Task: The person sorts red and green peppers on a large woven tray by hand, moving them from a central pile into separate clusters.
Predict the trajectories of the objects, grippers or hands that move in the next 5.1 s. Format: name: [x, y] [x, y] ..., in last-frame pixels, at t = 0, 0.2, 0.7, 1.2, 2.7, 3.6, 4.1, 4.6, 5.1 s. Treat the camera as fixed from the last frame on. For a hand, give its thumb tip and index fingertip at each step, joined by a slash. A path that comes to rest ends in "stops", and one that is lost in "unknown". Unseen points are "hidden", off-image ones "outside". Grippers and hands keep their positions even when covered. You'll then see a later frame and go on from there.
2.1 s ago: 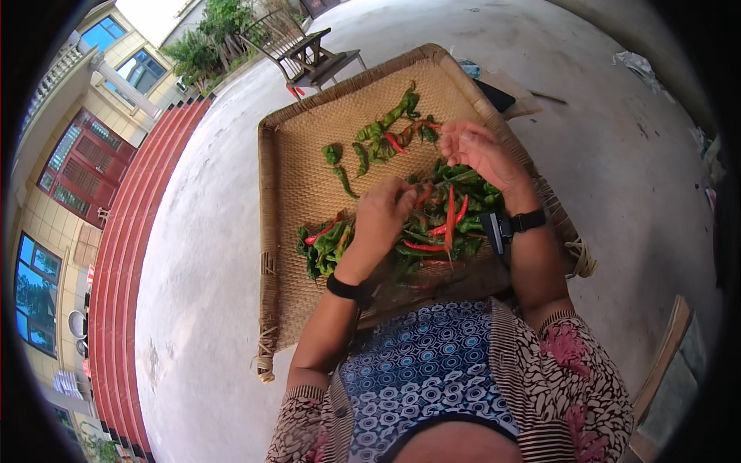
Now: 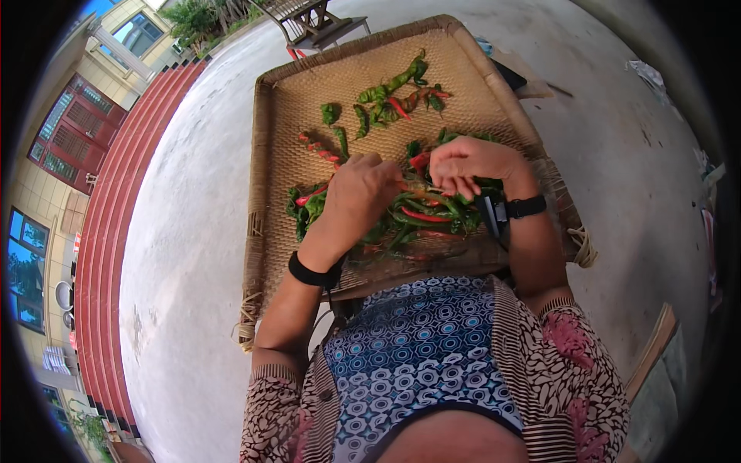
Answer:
mottled red-green pepper: [415, 186] [411, 182] [337, 118] [350, 128] stops
brownish red pepper: hidden hidden [362, 177] hidden [340, 90] [388, 96] [411, 100] stops
long bright red pepper: hidden hidden hidden hidden [362, 177] [395, 126] [321, 132] stops
left hand: [395, 189]/[394, 182] [392, 182]/[390, 176] [342, 131]/[331, 120] [367, 181]/[353, 182] [325, 102]/[332, 102] [400, 142]/[402, 141] [350, 164]/[348, 160] [354, 188]/[351, 185] [338, 183]/[334, 180]
right hand: [438, 168]/[437, 180] [435, 179]/[440, 187] [442, 138]/[428, 146] [435, 159]/[420, 164] [431, 141]/[423, 150] [423, 163]/[415, 171] [427, 147]/[414, 150] [423, 166]/[412, 167] [424, 167]/[411, 169]

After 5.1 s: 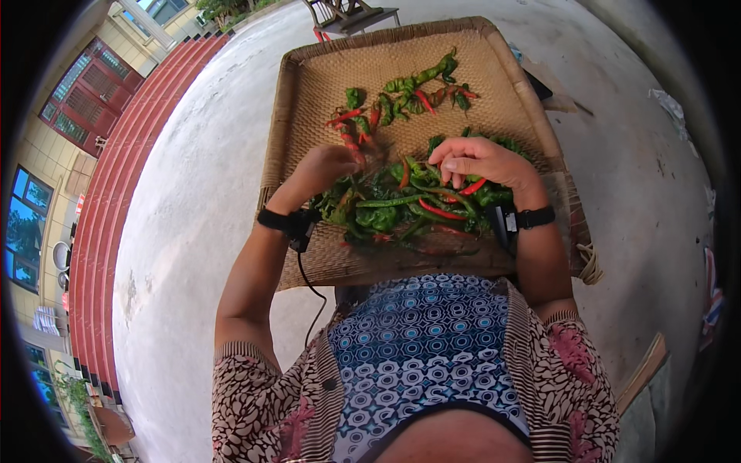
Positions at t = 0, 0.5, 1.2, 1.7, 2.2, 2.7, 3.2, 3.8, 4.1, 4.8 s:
olive and orange pepper: hidden [378, 141] [352, 142] stops
long thin green pepper: [391, 201] [391, 201] [423, 175] [403, 122] [376, 126] [355, 130] stops
curved red pepper: [325, 177] [325, 177] [325, 177] [325, 177] [325, 177] [325, 177] [325, 177] [325, 177] [343, 167] [409, 135]
left hand: [357, 168]/[353, 165] [367, 110]/[366, 119] [400, 171]/[403, 153] [408, 132]/[408, 138] [352, 105]/[344, 101] [339, 170]/[333, 167] [329, 148]/[326, 142] [325, 162]/[329, 151] [325, 183]/[326, 180] [395, 135]/[402, 121]
right hand: [447, 163]/[433, 163] [445, 154]/[430, 152] [461, 132]/[444, 136] [437, 167]/[432, 167] [445, 149]/[435, 151] [441, 164]/[432, 163] unknown

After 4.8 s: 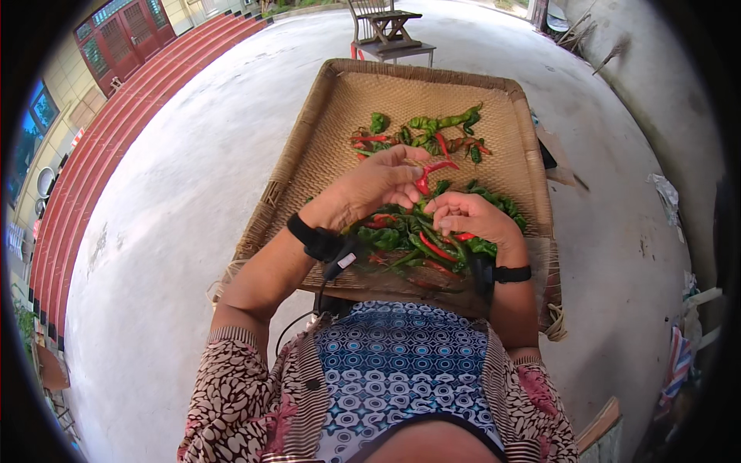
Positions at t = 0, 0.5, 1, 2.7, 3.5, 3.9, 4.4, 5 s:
curved red pepper: [428, 174] [387, 124] [381, 138] stops
small dark green pepper: hidden [331, 259] [340, 262] [365, 149] [381, 148] hidden hidden hidden
left hand: [418, 171]/[426, 160] [375, 130]/[375, 121] [329, 262]/[336, 250] [366, 166]/[352, 150] [365, 151]/[356, 130] [346, 207]/[348, 201] [328, 200]/[335, 192] [395, 191]/[401, 181]
right hand: [442, 220]/[429, 213] [447, 202]/[434, 197] [444, 205]/[433, 201] [432, 205]/[427, 212] [422, 207]/[412, 201] [417, 219]/[410, 218] [422, 216]/[415, 213] [404, 206]/[404, 199]

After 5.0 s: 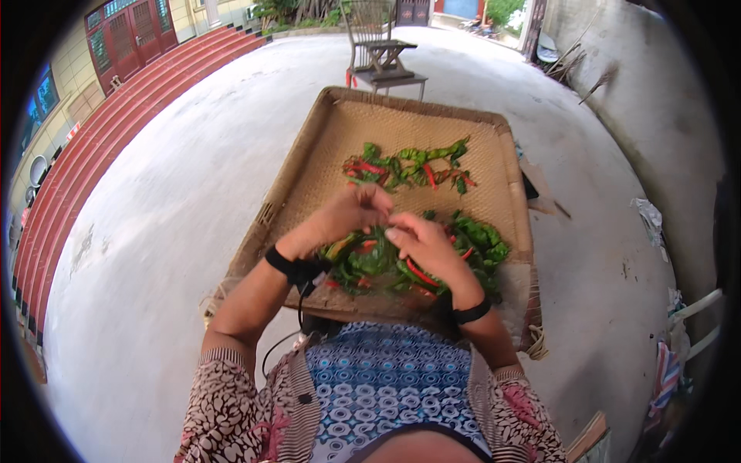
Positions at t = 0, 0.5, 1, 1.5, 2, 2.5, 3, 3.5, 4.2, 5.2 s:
bent dark green pepper: [380, 243] [393, 242] [384, 229] [391, 205] [432, 153] hidden hidden hidden hidden hidden
wrinkled light green pepper: hidden hidden hidden hidden hidden [325, 249] [354, 216] [405, 169] [401, 190] [401, 190]
slender dark green pepper: hidden hidden hidden hidden hidden hidden hidden [352, 240] [354, 211] hidden
left hand: [382, 221]/[388, 212] [380, 208]/[380, 202] [372, 196]/[376, 194] [345, 202]/[345, 193] [331, 232]/[334, 224] [330, 224]/[326, 213] [332, 197]/[333, 194] [336, 246]/[341, 236] [349, 208]/[351, 204] [347, 240]/[349, 235]
right hand: [390, 236]/[390, 230] [421, 223]/[421, 222] [395, 236]/[394, 233] [403, 232]/[396, 225] [423, 203]/[424, 190] [395, 236]/[393, 217] [380, 250]/[380, 233] [424, 185]/[433, 174] [375, 249]/[378, 257] [372, 242]/[366, 226]

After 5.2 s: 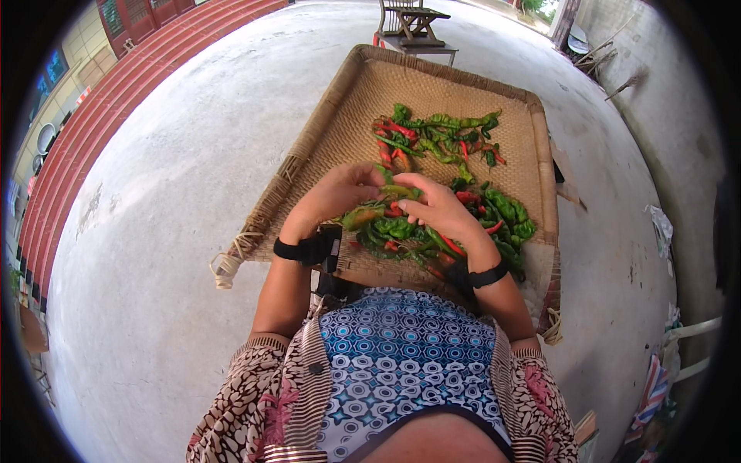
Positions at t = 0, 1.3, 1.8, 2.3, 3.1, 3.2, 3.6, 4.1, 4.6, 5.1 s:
yellowish green pepper: [399, 191] [423, 129] stops
orange-red pepper: hidden hidden [357, 189] [360, 191] [404, 163] [422, 149] hidden hidden hidden hidden
left hand: [377, 196]/[379, 192] [380, 181]/[379, 181] [351, 170]/[351, 162] [346, 194]/[341, 182] [367, 176]/[371, 173] [358, 192]/[366, 187] [378, 169]/[374, 170] [378, 181]/[376, 171] [380, 210]/[384, 190] [372, 196]/[369, 190]
right hand: [404, 201]/[398, 184] [411, 186]/[399, 184] [425, 169]/[419, 169] [409, 195]/[402, 191] [409, 176]/[407, 173] [421, 157]/[422, 149] [416, 175]/[419, 161] [413, 180]/[419, 182] [418, 173]/[416, 164] [416, 188]/[413, 182]

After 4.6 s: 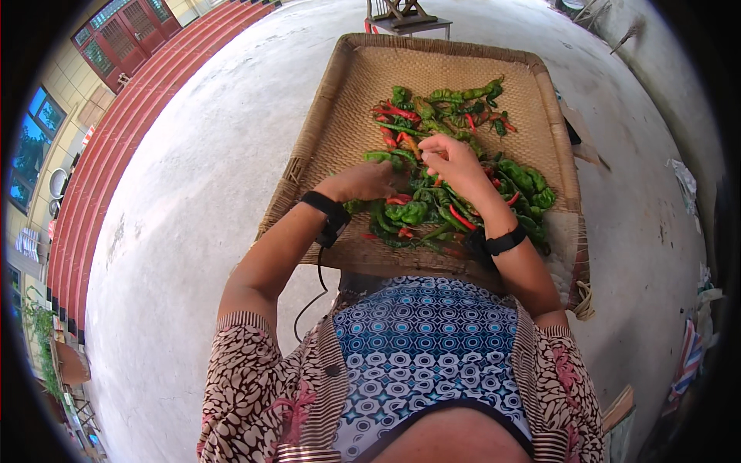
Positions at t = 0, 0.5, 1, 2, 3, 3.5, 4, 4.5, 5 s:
smooth green pepper: hidden [393, 179] [400, 162] [401, 163] [395, 154] [420, 129] [420, 129] [420, 129] hidden
curved slender green pepper: [379, 211] [379, 211] [380, 199] [393, 185] hidden hidden hidden hidden hidden
straight olive green pepper: hidden hidden hidden hidden [340, 193] [358, 181] [421, 125] [426, 110] [426, 110]
slender red pepper: hidden [381, 189] [381, 189] [381, 189] [381, 189] [381, 189] [381, 189] [400, 177] [403, 146]
left hand: [394, 197]/[395, 176] [380, 185]/[378, 179] [381, 170]/[377, 173] [377, 156]/[379, 165] [361, 134]/[364, 145] [348, 113]/[362, 119] [372, 177]/[373, 166] [377, 183]/[372, 180] [363, 173]/[355, 161]
right hand: [424, 154]/[422, 145] [424, 170]/[421, 164] [430, 151]/[422, 155] [425, 155]/[428, 172] [429, 145]/[420, 148] [380, 196]/[376, 187] [426, 140]/[427, 133] [415, 166]/[411, 162] [419, 147]/[415, 141]

